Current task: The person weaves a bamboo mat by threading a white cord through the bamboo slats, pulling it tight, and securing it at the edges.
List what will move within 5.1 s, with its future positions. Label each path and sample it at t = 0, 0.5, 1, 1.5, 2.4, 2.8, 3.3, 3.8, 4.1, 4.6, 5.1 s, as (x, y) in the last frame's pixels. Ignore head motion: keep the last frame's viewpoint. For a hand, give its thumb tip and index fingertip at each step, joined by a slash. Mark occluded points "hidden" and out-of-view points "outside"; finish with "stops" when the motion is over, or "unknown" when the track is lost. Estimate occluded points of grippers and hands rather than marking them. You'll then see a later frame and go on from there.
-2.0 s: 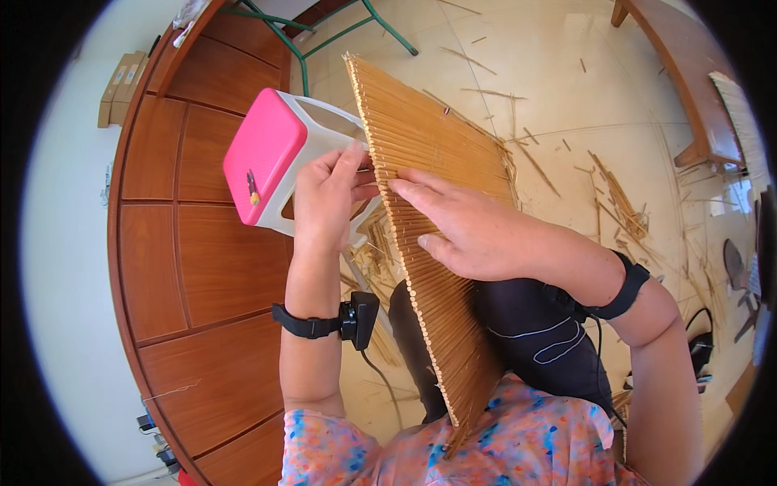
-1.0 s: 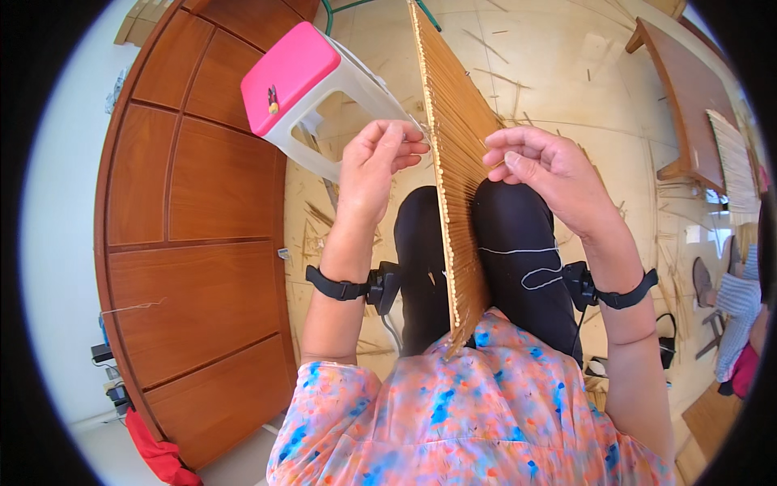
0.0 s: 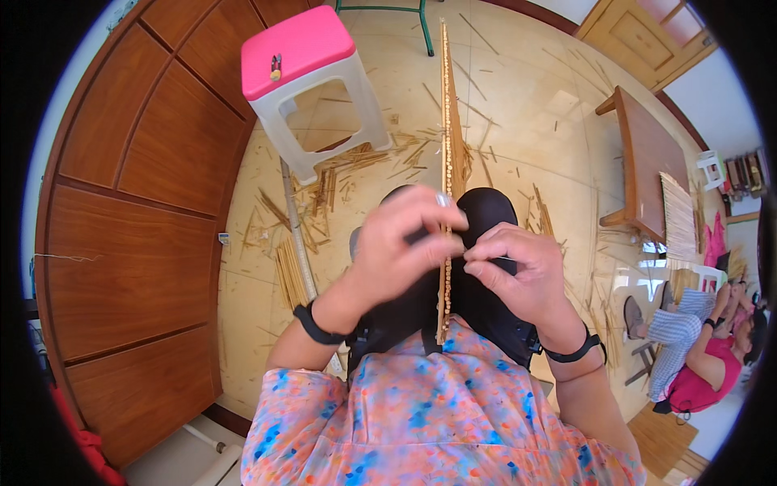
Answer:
white cord: (506, 271) (506, 271) (480, 253) (495, 254) (542, 233) (505, 187) (478, 250) (495, 256) (472, 282) (477, 260) (483, 270)
metal sewing needle: hidden hidden hidden hidden hidden hidden hidden (538, 219) (479, 246) (481, 249) (482, 254)
left hand: (449, 231)/(453, 214) (435, 123)/(436, 129) (383, 164)/(388, 170) (420, 243)/(421, 235) (414, 257)/(420, 253) (327, 218)/(335, 213) (453, 254)/(456, 245) (422, 290)/(420, 287) (382, 324)/(395, 336) (401, 268)/(381, 184) (470, 284)/(451, 198)
right hand: (469, 264)/(473, 255) (497, 237)/(500, 232) (495, 263)/(490, 256) (504, 257)/(506, 254) (656, 225)/(662, 222) (665, 192)/(667, 189) (489, 263)/(478, 218) (528, 244)/(518, 239) (478, 267)/(471, 262) (509, 246)/(502, 236) (479, 277)/(474, 260)

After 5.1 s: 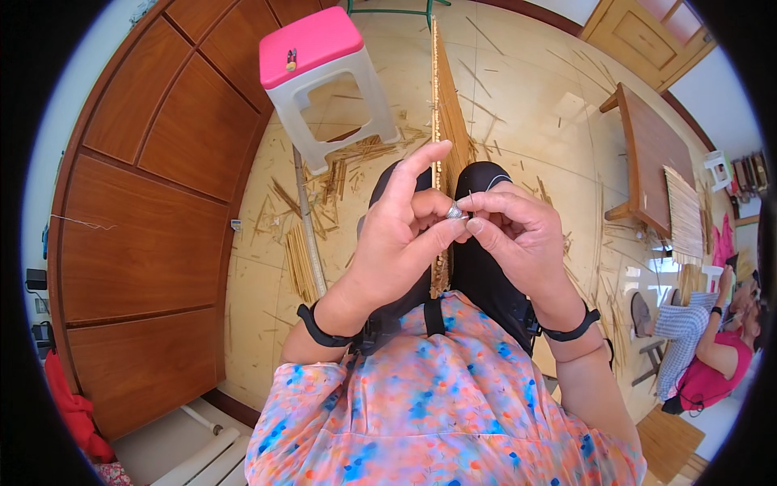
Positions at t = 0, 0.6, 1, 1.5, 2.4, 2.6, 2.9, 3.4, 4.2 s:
white cord: (470, 211) (490, 192) (491, 189) (495, 184) stops
left hand: (457, 223)/(438, 148) (469, 229)/(467, 212) (458, 220)/(455, 216) (465, 219)/(463, 213) (473, 218)/(470, 214) (474, 219)/(470, 215) (473, 221)/(470, 216) (472, 218)/(466, 215) (462, 224)/(459, 221)
right hand: (468, 223)/(462, 205) (478, 215)/(483, 213) (474, 223)/(475, 221) (462, 231)/(465, 228) (466, 232)/(469, 225) (466, 231)/(469, 225) (465, 232)/(467, 225) (462, 234)/(465, 225) (483, 220)/(485, 206)

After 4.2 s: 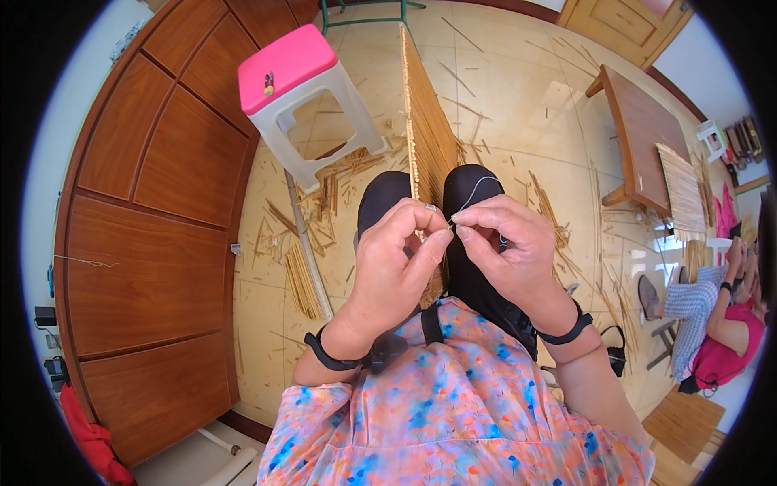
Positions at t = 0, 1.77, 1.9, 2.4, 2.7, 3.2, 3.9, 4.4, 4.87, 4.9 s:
left hand: (441, 235)/(437, 231) (451, 244)/(452, 248) (453, 244)/(452, 248) (458, 241)/(449, 237) (449, 231)/(445, 229) (437, 225)/(440, 219) (454, 241)/(450, 235) (447, 233)/(446, 224) stops
right hand: (462, 227)/(462, 214) (460, 236)/(453, 224) (460, 235)/(454, 229) (465, 228)/(463, 228) (461, 231)/(459, 223) (455, 238)/(455, 229) (461, 225)/(462, 223) (479, 210)/(477, 211) (447, 245)/(446, 232) (447, 245)/(446, 231)

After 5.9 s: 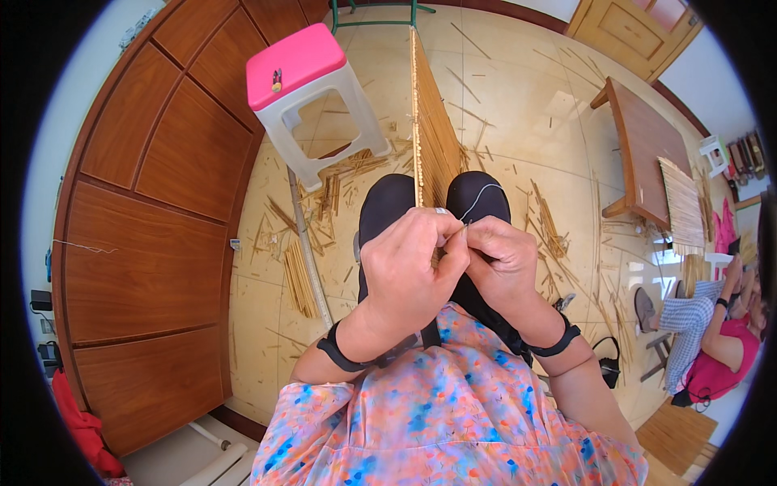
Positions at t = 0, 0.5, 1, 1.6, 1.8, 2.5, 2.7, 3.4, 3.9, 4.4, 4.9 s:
metal sewing needle: hidden hidden hidden hidden hidden hidden (455, 270) (459, 275) (457, 276) (472, 266) (472, 271)
left hand: (454, 232)/(451, 232) (453, 233)/(451, 231) (454, 234)/(451, 232) (456, 233)/(450, 231) (455, 233)/(449, 231) (445, 234)/(440, 234) (454, 245)/(449, 246) (463, 247)/(459, 247) stops
right hand: (453, 244)/(454, 239) (455, 246)/(456, 239) (456, 243)/(457, 240) (453, 245)/(453, 240) (451, 246)/(451, 241) (452, 253)/(452, 238) (469, 240)/(470, 220) (469, 238)/(472, 232) (468, 245)/(469, 238) (472, 235)/(470, 236) (470, 231)/(467, 234)

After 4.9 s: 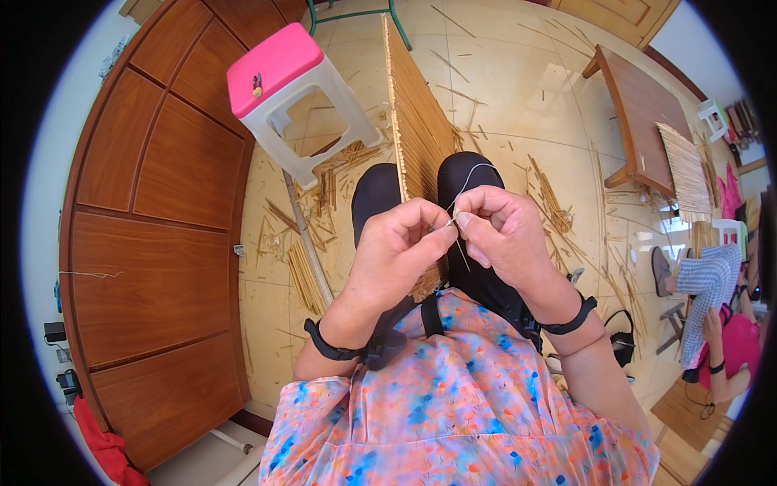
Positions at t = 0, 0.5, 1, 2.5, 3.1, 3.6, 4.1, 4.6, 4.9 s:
white cord: (466, 181) (465, 182) (464, 185) (477, 202) (464, 216) (462, 183) (414, 159) (466, 273) (481, 214)
metal sewing needle: (463, 256) (463, 267) (469, 258) (441, 271) (438, 252) (323, 175) (113, 240) (360, 161) (260, 53)
left hand: (452, 233)/(451, 232) (447, 235)/(446, 239) (458, 237)/(455, 238) (434, 234)/(433, 240) (452, 224)/(455, 203) (366, 181)/(375, 175) (134, 249)/(144, 217) (358, 171)/(392, 157) (332, 120)/(371, 95)
right hand: (457, 215)/(454, 218) (459, 226)/(454, 214) (458, 219)/(456, 218) (513, 143)/(508, 138) (471, 187)/(458, 198) (539, 155)/(533, 164) (585, 161)/(586, 156) (514, 204)/(483, 139) (523, 225)/(471, 234)

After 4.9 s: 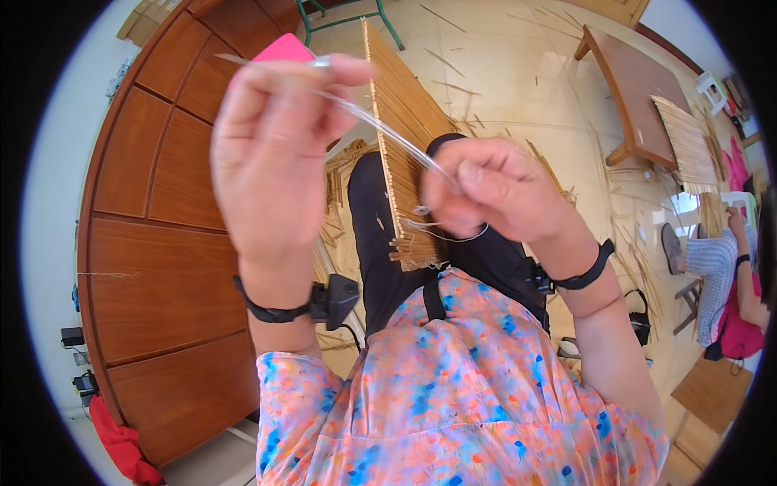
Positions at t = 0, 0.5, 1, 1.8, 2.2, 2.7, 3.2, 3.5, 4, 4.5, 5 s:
white cord: (419, 156) (392, 114) (370, 139) (321, 262) (367, 274) (302, 285) (407, 294) (482, 278) (357, 272) (340, 227) (320, 243)
metal sewing needle: (237, 60) hidden hidden hidden (352, 221) (204, 229) hidden hidden hidden hidden hidden
left hand: (289, 97)/(314, 76) (123, 214)/(127, 206) (125, 273)/(130, 263) (168, 235)/(174, 228) (346, 236)/(350, 231) (210, 248)/(208, 241) (302, 289)/(302, 289) (307, 288)/(303, 288) (357, 245)/(358, 208) (312, 182)/(306, 178) (268, 158)/(273, 157)
right hand: (467, 166)/(427, 183) (613, 117)/(604, 139) (619, 84)/(618, 102) (611, 187)/(578, 175) (469, 412)/(461, 390) (481, 417)/(475, 399) (355, 346)/(344, 302) (325, 277)/(328, 208) (315, 258)/(310, 198) (355, 318)/(344, 266) (383, 316)/(332, 326)

